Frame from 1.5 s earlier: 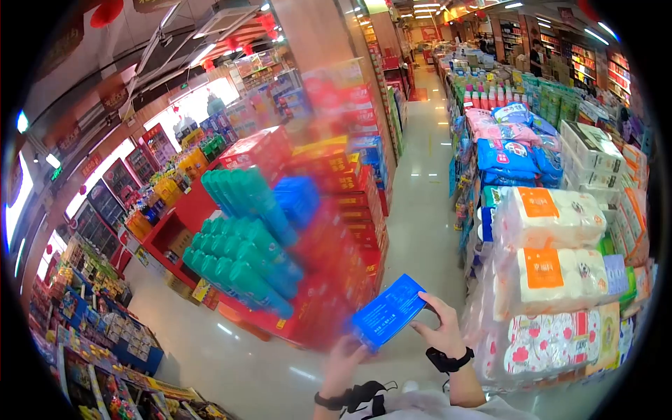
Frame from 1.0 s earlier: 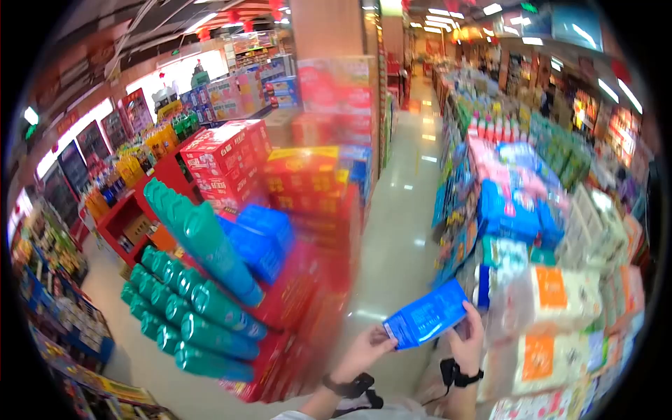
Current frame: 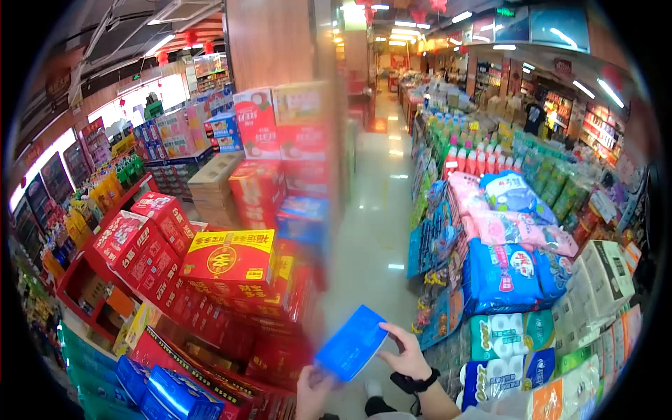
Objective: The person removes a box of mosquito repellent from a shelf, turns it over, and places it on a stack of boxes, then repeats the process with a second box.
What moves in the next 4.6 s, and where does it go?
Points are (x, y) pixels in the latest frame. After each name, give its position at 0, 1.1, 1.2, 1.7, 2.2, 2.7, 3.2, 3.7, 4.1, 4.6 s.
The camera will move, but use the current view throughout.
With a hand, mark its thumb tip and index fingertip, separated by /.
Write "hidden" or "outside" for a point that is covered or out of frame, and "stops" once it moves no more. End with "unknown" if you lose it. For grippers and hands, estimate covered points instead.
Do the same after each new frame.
blue mosquito repellent box: (351, 343) (236, 303) (218, 307) (148, 323) (141, 354) (139, 359) stops
left hand: (333, 374)/(325, 363) (234, 340)/(243, 336) (223, 343)/(231, 336) (179, 347)/(180, 342) (168, 353)/(165, 352) (172, 354)/(166, 357) (176, 358)/(170, 360) (213, 370)/(212, 365) (258, 404)/(240, 395) outside
right hand: (375, 354)/(379, 327) (256, 304)/(248, 275) (236, 305)/(225, 277) (160, 312)/(143, 300) (147, 335)/(130, 332) (147, 341)/(128, 337) (149, 345)/(126, 333) (166, 313)/(167, 318) (240, 408)/(242, 408) unknown

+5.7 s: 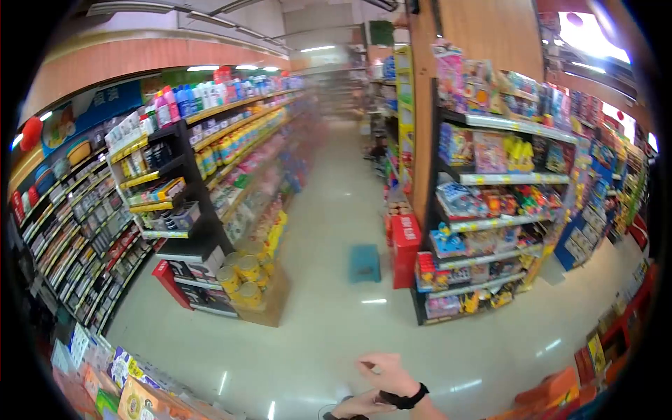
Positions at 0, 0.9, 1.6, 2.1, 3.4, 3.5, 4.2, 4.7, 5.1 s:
left hand: (390, 398)/(396, 388) (299, 244)/(302, 248) (277, 205)/(279, 207) (276, 185)/(279, 186) (334, 138)/(336, 140) (339, 135)/(340, 137) (374, 120)/(375, 122) (390, 105)/(394, 107) (392, 105)/(397, 107)
right hand: (356, 366)/(356, 361) (338, 225)/(340, 226) (305, 187)/(306, 190) (302, 169)/(304, 171) (353, 130)/(354, 130) (356, 128)/(357, 129) (379, 116)/(380, 116) (392, 102)/(396, 100) (399, 104)/(403, 101)

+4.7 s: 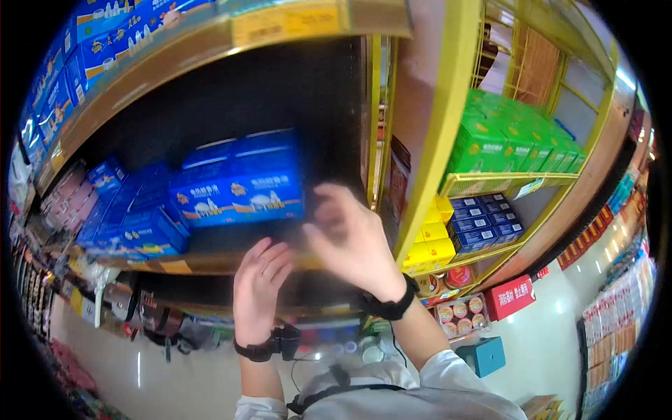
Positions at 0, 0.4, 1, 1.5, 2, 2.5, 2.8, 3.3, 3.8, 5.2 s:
blue mosquito repellent box: (266, 186) (268, 182) (345, 322) outside outside hidden hidden hidden hidden (631, 285)
left hand: (257, 258)/(268, 239) (219, 240)/(247, 223) (286, 330)/(303, 325) outside outside unknown
right hand: (311, 227)/(323, 189) (271, 193)/(285, 160) (342, 379)/(375, 362) outside unknown

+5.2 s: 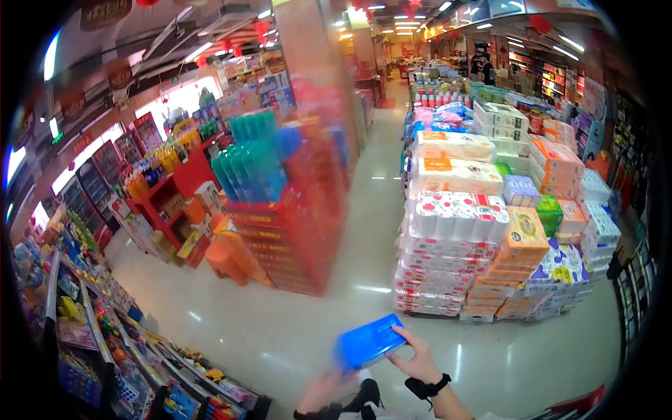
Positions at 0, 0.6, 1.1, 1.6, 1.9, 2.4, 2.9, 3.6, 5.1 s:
blue mosquito repellent box: (371, 341) (351, 247) (344, 179) (348, 148) (335, 131) (314, 122) (292, 117) (277, 124) (276, 131)
left hand: (339, 369)/(349, 370) (329, 259)/(336, 264) (330, 183)/(335, 190) (330, 145)/(335, 151) (317, 130)/(321, 132) (308, 120)/(308, 122) (296, 113)/(295, 115) (292, 118)/(294, 121) (296, 135)/(301, 136)
right hand: (387, 356)/(394, 329) (356, 234)/(355, 215) (354, 164)/(354, 152) (350, 137)/(354, 129) (334, 120)/(340, 114) (315, 111)/(315, 105) (296, 107)/(291, 101) (280, 110)/(271, 107) (279, 111)/(270, 106)

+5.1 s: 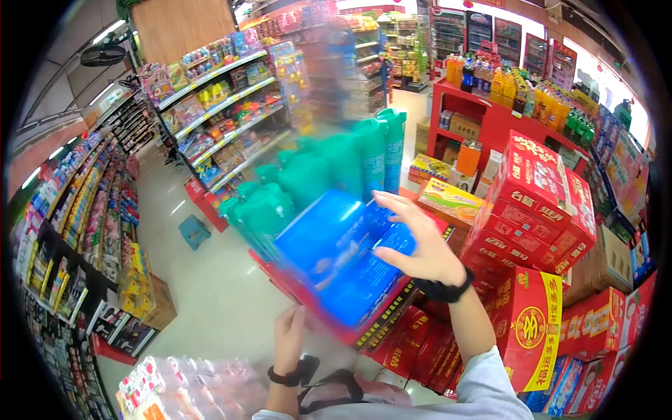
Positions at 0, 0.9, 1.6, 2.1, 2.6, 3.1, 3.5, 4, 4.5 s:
left hand: (300, 308)/(307, 322) (193, 312)/(198, 317) (166, 289)/(171, 292) (160, 291)/(162, 292) (147, 272)/(150, 274) (132, 235)/(133, 235) (118, 217)/(119, 217) (117, 200)/(118, 200) (121, 181)/(122, 182)
right hand: (380, 250)/(380, 201) (179, 309)/(186, 310) (163, 242)/(167, 242) (131, 237)/(135, 238) (125, 217)/(127, 218) (123, 194)/(125, 195) (119, 189)/(121, 189) (120, 177)/(122, 178) (127, 163)/(128, 164)

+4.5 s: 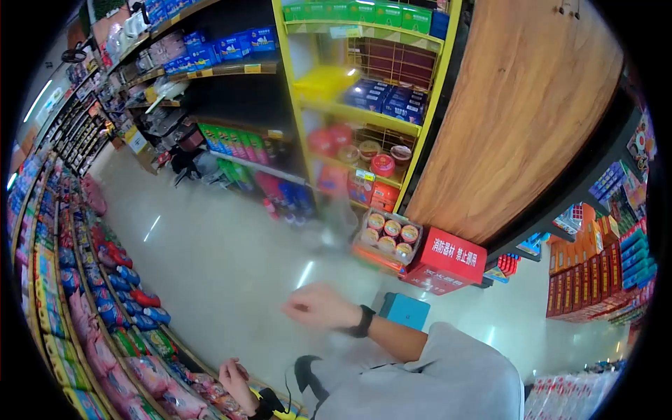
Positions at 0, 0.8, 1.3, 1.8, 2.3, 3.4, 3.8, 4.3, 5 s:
blue mosquito repellent box: (234, 46) (234, 46) (234, 46) (234, 46) (235, 44) (185, 164) (170, 223) (211, 272) (318, 361)
left hand: (228, 360)/(238, 362) (169, 200)/(173, 204) (182, 137)/(184, 142) (202, 80)/(204, 90) (209, 76)/(209, 84) (187, 139)/(187, 149) (173, 189)/(178, 206) (221, 242)/(224, 258) (336, 327)/(328, 336)
right hand: (287, 308)/(297, 308) (197, 170)/(203, 175) (211, 97)/(214, 95) (216, 57)/(215, 49) (226, 45)/(233, 32) (161, 160)/(158, 155) (145, 215)/(140, 218) (170, 258)/(166, 268) (279, 365)/(291, 388)

